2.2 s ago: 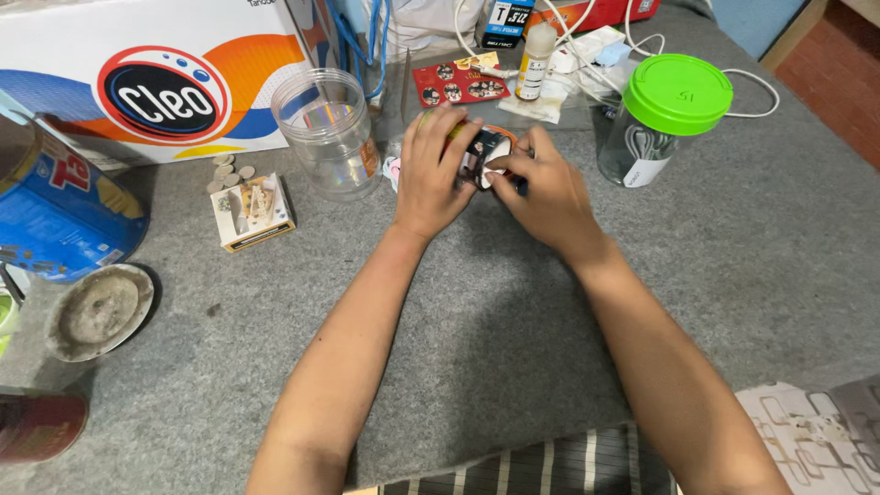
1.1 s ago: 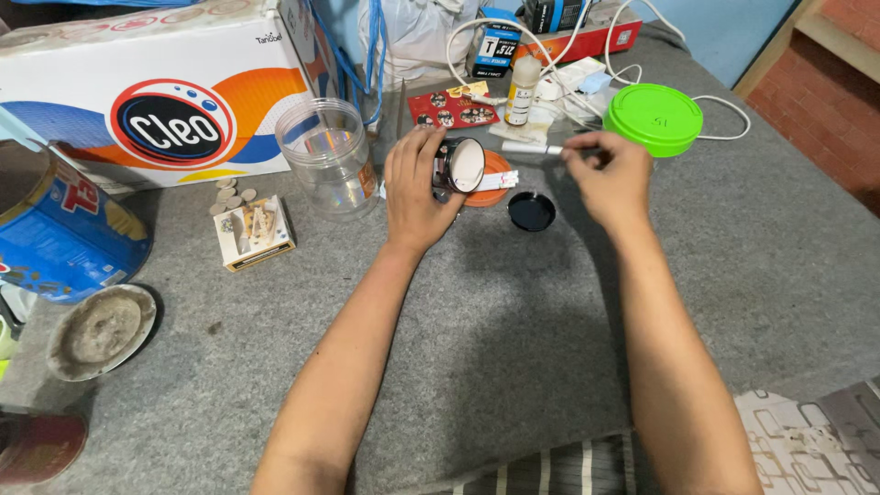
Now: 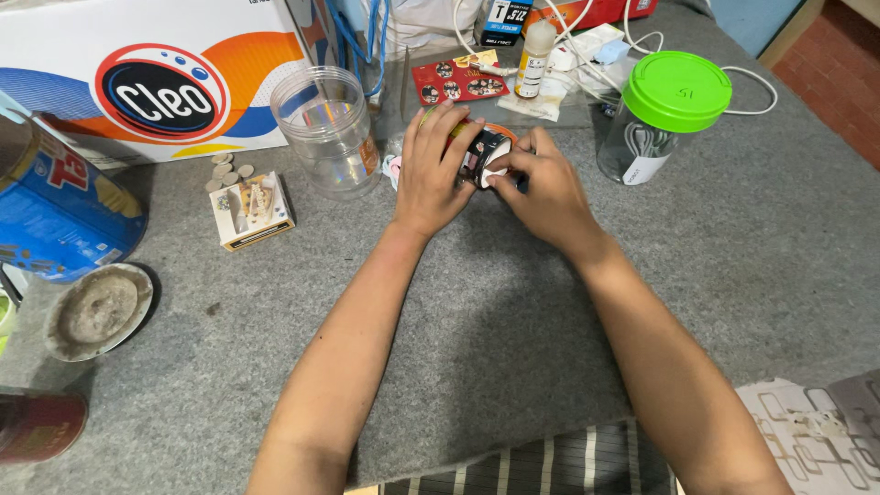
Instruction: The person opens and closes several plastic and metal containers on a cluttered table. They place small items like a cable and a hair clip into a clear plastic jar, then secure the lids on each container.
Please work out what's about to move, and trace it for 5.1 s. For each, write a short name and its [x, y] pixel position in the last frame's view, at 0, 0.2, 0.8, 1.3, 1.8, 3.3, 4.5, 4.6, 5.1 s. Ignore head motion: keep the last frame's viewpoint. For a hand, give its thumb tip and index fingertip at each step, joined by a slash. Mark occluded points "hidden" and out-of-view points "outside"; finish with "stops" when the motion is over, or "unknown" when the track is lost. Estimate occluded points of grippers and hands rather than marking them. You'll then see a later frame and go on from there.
thin white stick: hidden hidden hidden hidden hidden hidden [496, 150] [504, 133] [505, 156]
left hand: [473, 177]/[479, 120] [472, 176]/[479, 120] [469, 174]/[479, 120] [469, 176]/[479, 120] [473, 173]/[483, 123] [473, 170]/[464, 110] [471, 171]/[459, 106] [469, 167]/[453, 102] [471, 164]/[439, 98]
right hand: [489, 182]/[493, 167] [492, 181]/[499, 170] [488, 179]/[494, 169] [490, 180]/[495, 169] [489, 185]/[494, 172] [521, 172]/[531, 166] [522, 153]/[524, 141] [546, 138]/[548, 128] [526, 155]/[532, 143]

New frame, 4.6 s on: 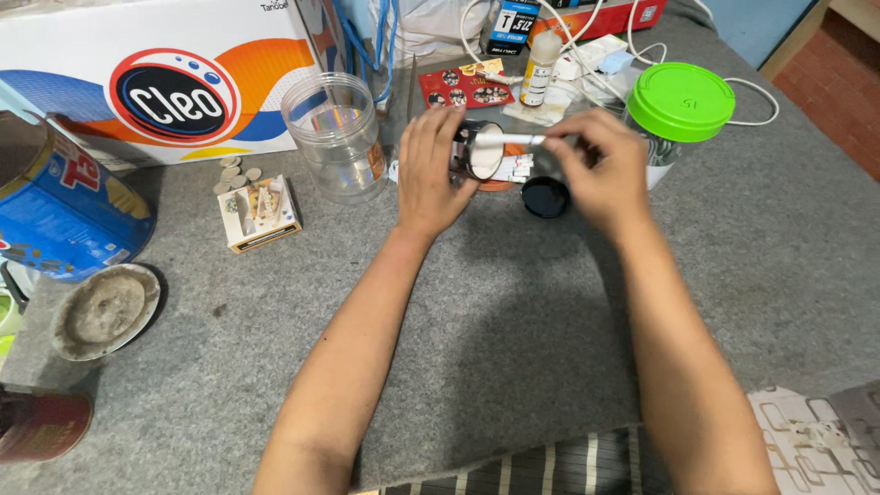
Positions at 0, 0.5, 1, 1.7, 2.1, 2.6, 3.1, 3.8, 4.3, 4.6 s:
small dark red metal can: [474, 150] [472, 144] [478, 154] [477, 151] [467, 138] [490, 132] [570, 112] [566, 127] stops
thin white stick: [510, 139] [510, 161] hidden hidden hidden hidden hidden hidden hidden hidden
thin white stick: hidden hidden [497, 170] [501, 158] [526, 139] hidden hidden hidden hidden hidden
left hand: [474, 171]/[460, 107] [476, 168]/[447, 103] [476, 175]/[475, 115] [476, 175]/[467, 112] [475, 162]/[439, 97] [508, 159]/[460, 91] [537, 198]/[521, 124] [516, 193]/[518, 148] [507, 184]/[516, 147] [504, 182]/[515, 146]
right hand: [551, 145]/[553, 135] [530, 161]/[537, 149] [496, 181]/[496, 165] [523, 162]/[531, 153] [556, 146]/[560, 140] [496, 183]/[522, 114] [546, 148]/[597, 99] [543, 151]/[590, 112] [547, 156]/[592, 123] [531, 215]/[564, 165]

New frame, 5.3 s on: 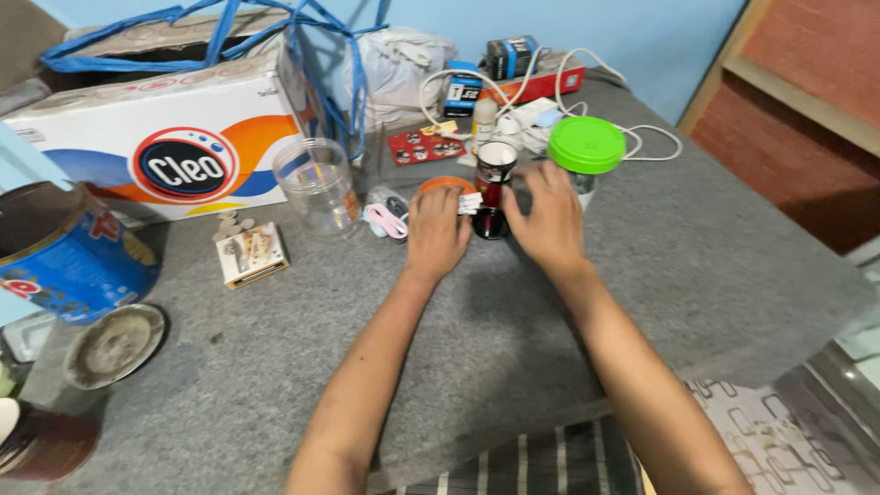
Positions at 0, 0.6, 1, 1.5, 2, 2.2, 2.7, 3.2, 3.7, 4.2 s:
green plastic lid: [587, 143] [587, 162] [588, 158] [569, 196] [533, 219] [534, 222] [529, 227] [521, 222] [520, 224] [511, 230]
clear plastic jar with white label: [580, 184] [573, 202] [573, 200] [551, 238] [515, 245] [514, 246] [511, 247] hidden hidden hidden
left hand: [465, 219]/[459, 187] [497, 220]/[486, 190] [490, 232]/[483, 203] [533, 262]/[497, 196] [524, 261]/[490, 186] [524, 262]/[492, 189] [521, 251]/[492, 189] [525, 250]/[497, 193] [529, 258]/[499, 194] [524, 258]/[489, 192]
right hand: [507, 194]/[517, 174] [556, 197]/[596, 172] [557, 188]/[617, 129] [541, 218]/[611, 174] [505, 258]/[567, 195] [505, 256]/[570, 193] [499, 260]/[552, 187] [482, 246]/[521, 180] [479, 253]/[529, 164] [509, 280]/[488, 195]

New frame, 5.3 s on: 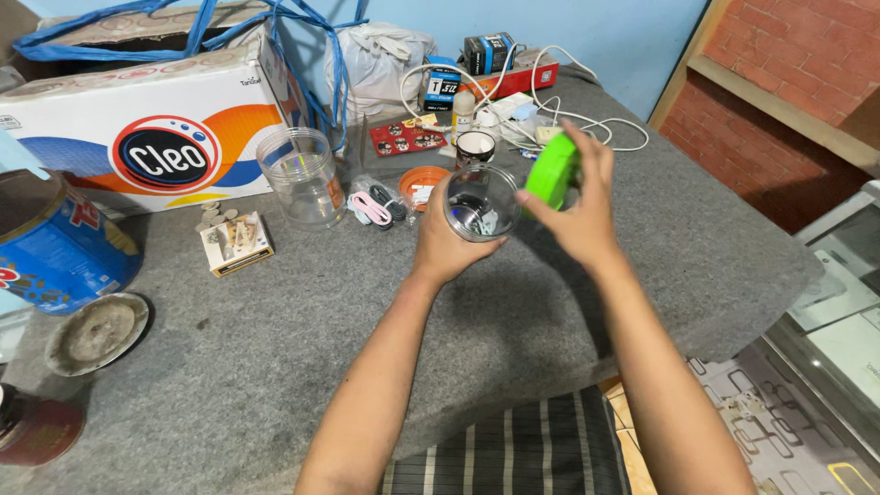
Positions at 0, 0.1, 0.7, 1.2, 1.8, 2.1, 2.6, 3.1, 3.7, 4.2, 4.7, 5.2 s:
green plastic lid: [551, 175] [564, 186] [525, 215] [529, 215] [534, 210] stops
clear plastic jar with white label: [480, 205] [480, 203] [474, 204] [476, 203] [498, 223] [495, 220] [487, 204] [488, 202] [496, 213] [495, 222] [489, 217] [497, 213]
coiled mint green cable: [484, 224] [484, 222] [479, 226] [481, 225] [492, 240] [500, 230] [560, 160] [530, 179] [526, 172] stops
coiled gray-white cable: hidden hidden hidden hidden hidden hidden [483, 221] [484, 221] [487, 235] [480, 244] [478, 234] [538, 163]
left hand: [504, 240]/[455, 172] [504, 240]/[457, 175] [503, 239]/[449, 178] [505, 238]/[452, 176] [507, 257]/[481, 186] [511, 250]/[476, 180] [511, 241]/[469, 176] [511, 240]/[469, 175] [511, 248]/[473, 179] [503, 257]/[481, 182] [500, 249]/[471, 178] [512, 249]/[480, 179]
right hand: [519, 198]/[567, 128] [536, 188]/[587, 141] [509, 241]/[554, 208] [529, 223]/[541, 201] [493, 251]/[502, 243] [507, 232]/[508, 216] [603, 156]/[597, 147] [553, 177]/[555, 172] [520, 182]/[519, 175] [489, 253]/[471, 241] [486, 247]/[473, 226] [564, 157]/[576, 129]

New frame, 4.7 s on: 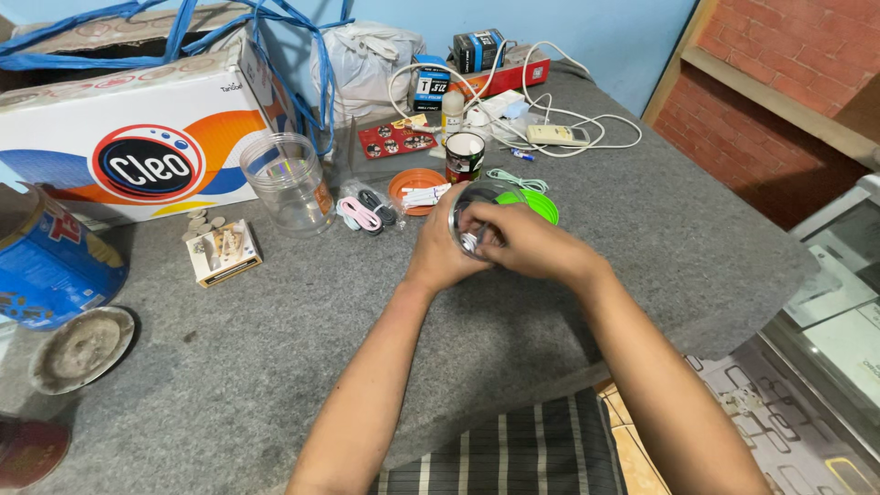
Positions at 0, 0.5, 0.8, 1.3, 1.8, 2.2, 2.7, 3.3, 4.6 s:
clear plastic jar with white label: [483, 221] [490, 218] [486, 214] [485, 212] [479, 206] [524, 186] [589, 161] [583, 155] [583, 155]
coiled gray-white cable: [472, 239] [532, 165] [536, 161] [523, 181] [519, 180] [516, 178] stops
left hand: [495, 254]/[464, 182] [507, 253]/[473, 183] [506, 247]/[471, 182] [506, 248]/[467, 181] [509, 251]/[455, 179] [504, 240]/[466, 181] [511, 254]/[517, 225] [507, 245]/[506, 227] [309, 203]/[273, 189]
right hand: [480, 252]/[466, 232] [559, 159]/[571, 131] [554, 159]/[568, 151] [535, 187]/[544, 170] [475, 262]/[517, 181] [518, 228]/[565, 157] [563, 177]/[628, 149] [540, 204]/[553, 196] [426, 228]/[429, 213]

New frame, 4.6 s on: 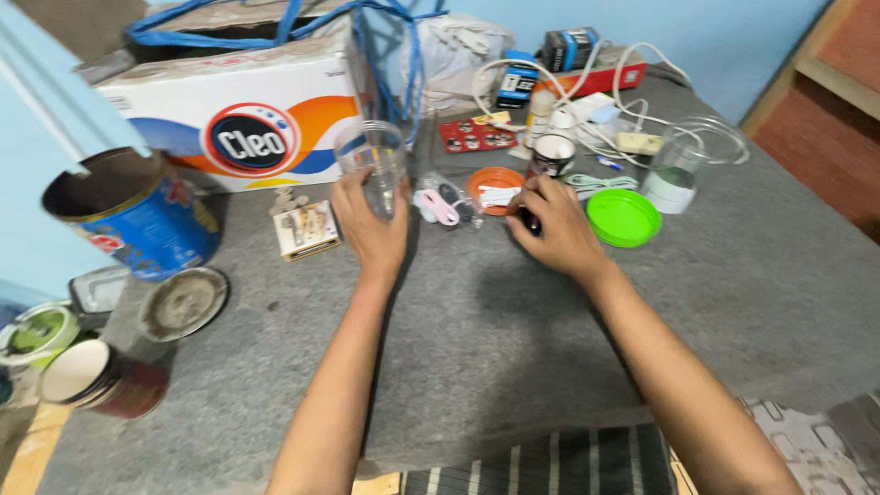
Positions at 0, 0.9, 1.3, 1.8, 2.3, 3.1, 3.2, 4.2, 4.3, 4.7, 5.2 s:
clear plastic jar with orange label: [374, 168] [370, 166] [387, 180] [404, 194] [397, 190] [399, 189] stops
coiled pink cable: [437, 206] [437, 202] [451, 186] [427, 212] [394, 211] stops
coiled black cable: [455, 201] [455, 201] [455, 201] [455, 201] [455, 201] [457, 213] [458, 213] [426, 202] [421, 204] stops
left hand: [400, 187]/[370, 170] [394, 199]/[324, 164] [406, 219]/[342, 166] [414, 213]/[361, 163] stops
right hand: [511, 225]/[516, 211] [438, 215]/[446, 199] [456, 195]/[459, 180] [426, 223]/[428, 205] [456, 201]/[458, 183] [446, 227]/[455, 217] [444, 217]/[452, 207] [419, 220]/[419, 205] [420, 220]/[417, 199] [411, 236]/[412, 210] [468, 199]/[454, 172]

